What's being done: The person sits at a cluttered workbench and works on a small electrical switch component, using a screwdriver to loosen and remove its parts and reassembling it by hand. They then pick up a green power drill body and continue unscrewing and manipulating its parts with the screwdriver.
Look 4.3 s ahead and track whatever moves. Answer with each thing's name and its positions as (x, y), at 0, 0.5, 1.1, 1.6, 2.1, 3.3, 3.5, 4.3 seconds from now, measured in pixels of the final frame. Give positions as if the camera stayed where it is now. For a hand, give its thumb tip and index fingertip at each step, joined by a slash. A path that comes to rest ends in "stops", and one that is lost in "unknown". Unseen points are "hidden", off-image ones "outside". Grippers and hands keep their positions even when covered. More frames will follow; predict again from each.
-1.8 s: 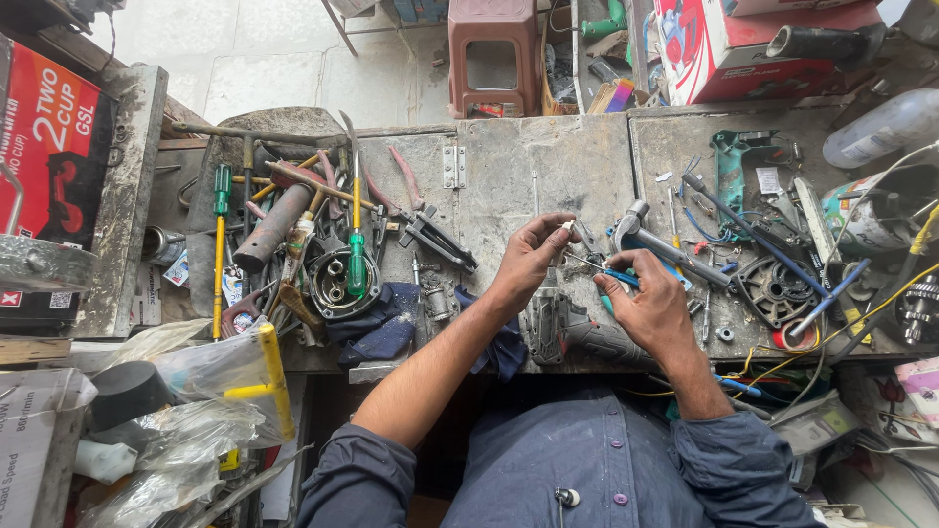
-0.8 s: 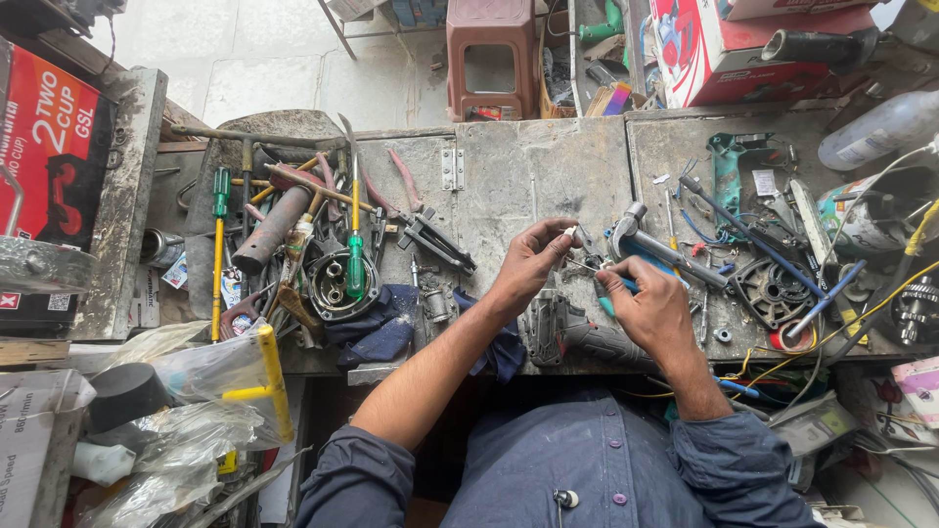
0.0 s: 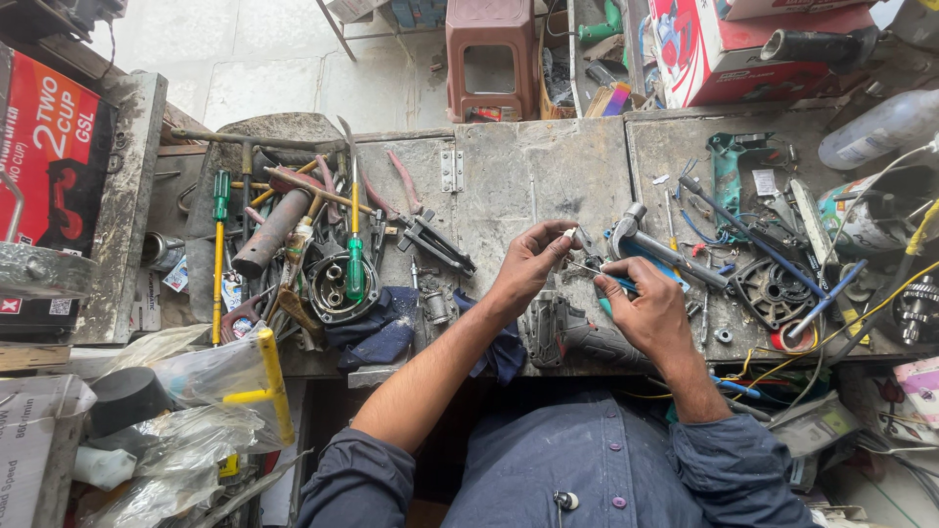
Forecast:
small blue screwdriver: (618, 280) (619, 273) (623, 273) (622, 274) (618, 271) (614, 268) (628, 274) (688, 280)
left hand: (569, 239)/(576, 225) (560, 233)/(570, 221) (563, 238)/(574, 220) (566, 241)/(574, 222) (565, 237)/(573, 221) (568, 242)/(572, 220) (567, 240)/(571, 216) (546, 234)/(555, 218)
right hand: (599, 278)/(609, 271) (603, 275)/(610, 265) (604, 275)/(610, 263) (603, 277)/(611, 263) (602, 275)/(608, 264) (602, 271)/(607, 264) (607, 265)/(611, 260) (668, 279)/(686, 270)

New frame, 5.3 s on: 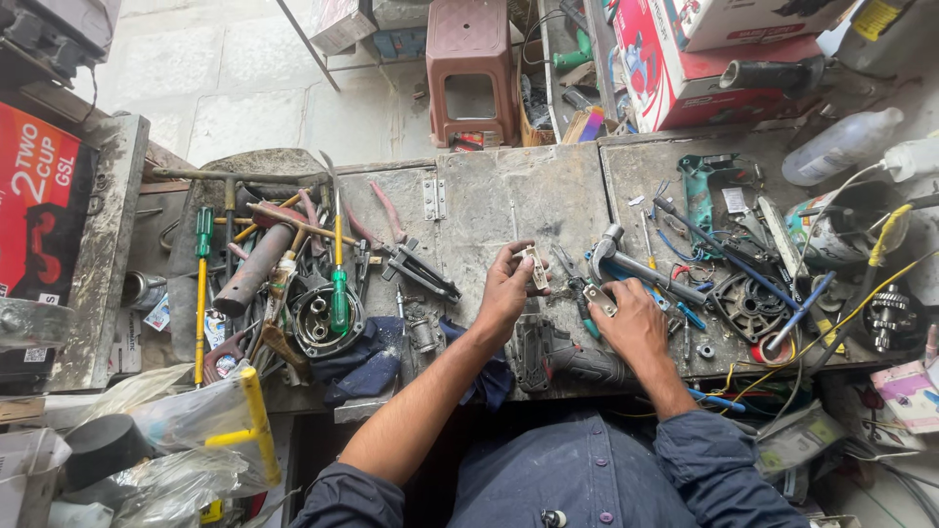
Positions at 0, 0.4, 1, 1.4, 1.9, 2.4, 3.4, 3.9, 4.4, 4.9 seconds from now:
white switch body: (536, 268) (552, 269) (563, 278) (566, 278) (565, 279) (566, 279) (568, 297) (569, 299) (569, 301) (528, 246)
white switch cover: (600, 299) (621, 290) (591, 279) (576, 279) (574, 279) (573, 280) (576, 301) (576, 303) (576, 304) (534, 245)
left hand: (530, 258)/(534, 242) (548, 265)/(554, 248) (568, 288)/(571, 267) (567, 290)/(573, 268) (566, 288)/(571, 268) (567, 288)/(573, 271) (570, 296)/(580, 288) (572, 297)/(580, 290) (570, 301)/(581, 290) (526, 245)/(532, 231)
right hand: (590, 307)/(605, 289) (607, 289)/(617, 284) (593, 287)/(591, 267) (575, 296)/(577, 272) (572, 298)/(578, 273) (575, 302)/(578, 273) (563, 330)/(575, 267) (567, 331)/(576, 271) (571, 330)/(577, 272) (582, 276)/(582, 268)

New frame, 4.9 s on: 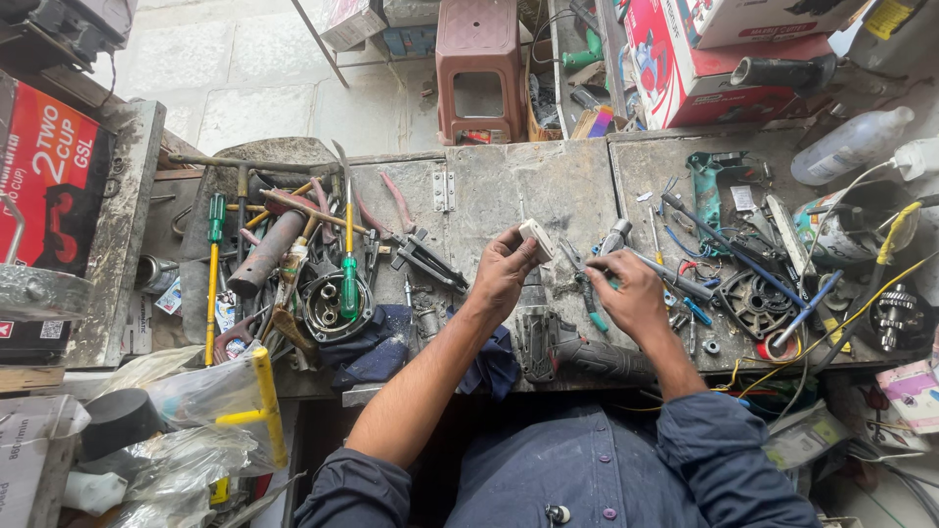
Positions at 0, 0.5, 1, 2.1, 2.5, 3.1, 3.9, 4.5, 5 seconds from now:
white switch body: (536, 241) (562, 263) (568, 266) (570, 270) (554, 248) (565, 279) (559, 259) stops
white switch cover: (541, 239) (568, 263) (575, 266) (578, 271) (559, 246) (571, 279) (565, 259) stops
left hand: (533, 239)/(539, 226) (552, 268)/(568, 244) (564, 273)/(576, 250) (569, 282)/(580, 258) (545, 254)/(555, 229) (552, 285)/(576, 263) (551, 263)/(564, 239) stops
right hand: (588, 272)/(589, 264) (556, 278)/(559, 249) (602, 261)/(599, 257) (586, 268)/(588, 261) (567, 265)/(569, 250) (537, 278)/(542, 256) (611, 265)/(619, 256) (586, 279)/(595, 271) (582, 280)/(585, 259)

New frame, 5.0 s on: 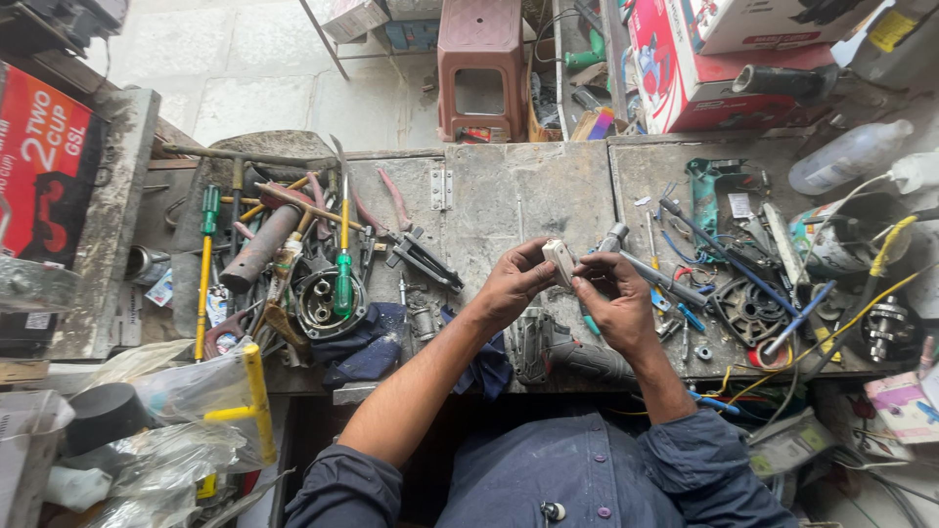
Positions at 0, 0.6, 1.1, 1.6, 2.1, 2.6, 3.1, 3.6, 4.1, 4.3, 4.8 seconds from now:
white switch body: (558, 261) (554, 262) (554, 264) (558, 266) (563, 273) (566, 275) (570, 280) (570, 279) (573, 282) stops
white switch cover: (563, 261) (559, 261) (560, 263) (564, 266) (569, 273) (572, 275) (576, 281) (576, 281) (579, 284) stops
small blue screwdriver: (688, 314) (688, 314) (682, 313) (673, 299) (631, 300) (633, 300) (624, 310) (622, 308) (621, 311) (641, 304) (628, 299)
left hand: (551, 264)/(561, 242) (547, 265)/(556, 241) (547, 268)/(559, 244) (552, 269)/(564, 247) (558, 273)/(571, 254) (564, 279)/(575, 259) (570, 289)/(579, 266) (569, 288)/(579, 265) (573, 293)/(582, 267) (571, 285)/(580, 264) (575, 297)/(585, 273)
right hand: (577, 283)/(581, 262) (706, 273)/(710, 264) (672, 315)/(684, 304) (664, 304)/(670, 288) (626, 306)/(628, 291) (624, 308)/(621, 292) (607, 311)/(624, 304) (608, 309)/(619, 300) (611, 311)/(623, 314) (628, 305)/(635, 296) (619, 304)/(628, 289)

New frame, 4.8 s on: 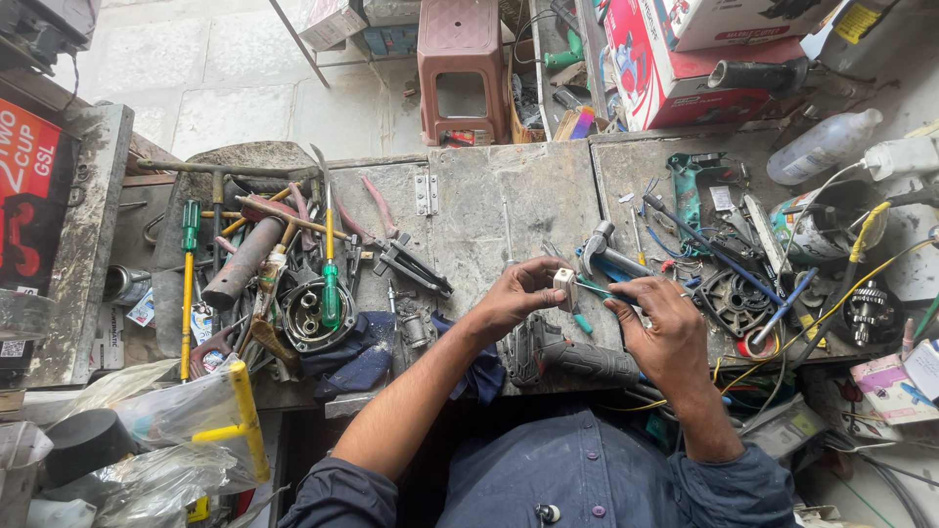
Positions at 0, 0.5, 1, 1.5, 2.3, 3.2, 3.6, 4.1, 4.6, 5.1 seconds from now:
small blue screwdriver: (616, 296) (613, 302) (611, 306) (612, 303) (615, 299) (604, 301) (617, 300) (604, 296) (596, 303) (596, 308)
left hand: (565, 297)/(573, 272) (568, 305)/(577, 279) (570, 308)/(578, 284) (569, 307)/(576, 280) (566, 298)/(573, 274) (564, 294)/(571, 271) (549, 273)/(571, 264) (563, 282)/(577, 263) (574, 287)/(574, 266) (576, 288)/(579, 272)
right hand: (609, 302)/(616, 286) (612, 301)/(616, 296) (613, 308)/(615, 303) (607, 305)/(612, 299) (604, 302)/(614, 294) (598, 301)/(600, 304) (605, 305)/(611, 289) (596, 301)/(603, 286) (586, 306)/(599, 300) (585, 310)/(596, 305)

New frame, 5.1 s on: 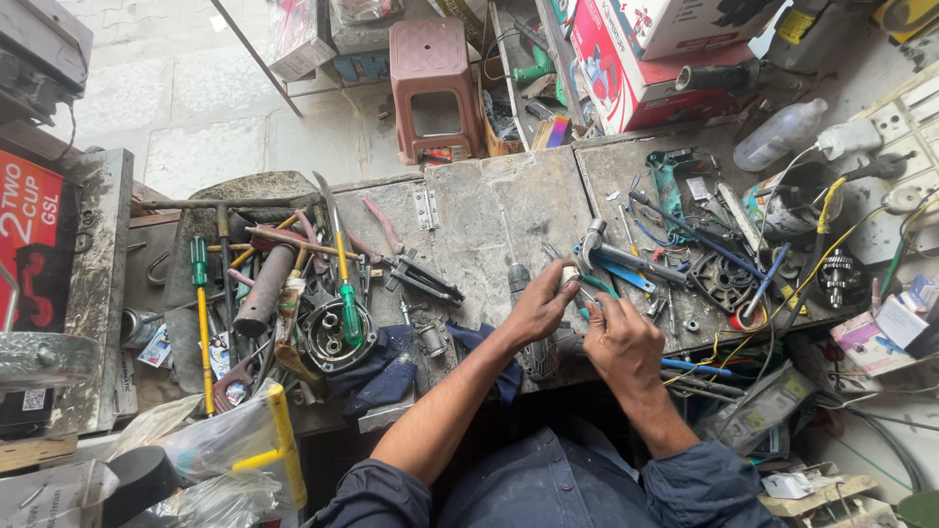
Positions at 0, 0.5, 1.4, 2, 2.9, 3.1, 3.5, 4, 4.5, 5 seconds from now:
white switch body: (569, 277) (550, 270) hidden hidden hidden hidden hidden hidden hidden hidden
white switch cover: (574, 279) (553, 271) hidden hidden hidden hidden hidden hidden hidden hidden
small blue screwdriver: (599, 301) (577, 295) (587, 316) hidden hidden hidden hidden hidden hidden hidden
green power drill body: (668, 188) (668, 188) (668, 188) (668, 188) (677, 177) (674, 196) (645, 221) (620, 252) (568, 216) (556, 209)
left hand: (576, 285)/(577, 269) (557, 280)/(554, 265) (535, 252)/(548, 259) (529, 250)/(535, 271) (537, 259)/(537, 276) (543, 265)/(541, 281) (567, 269)/(577, 283) (607, 232)/(616, 254) (574, 244)/(571, 236) (565, 237)/(555, 222)
right hand: (589, 304)/(598, 298) (577, 299)/(577, 302) (574, 312)/(585, 313) (646, 259)/(649, 274) (682, 204)/(687, 186) (683, 211)/(682, 190) (659, 238)/(651, 218) (625, 274)/(615, 250) (647, 252)/(652, 231) (653, 271)/(665, 265)

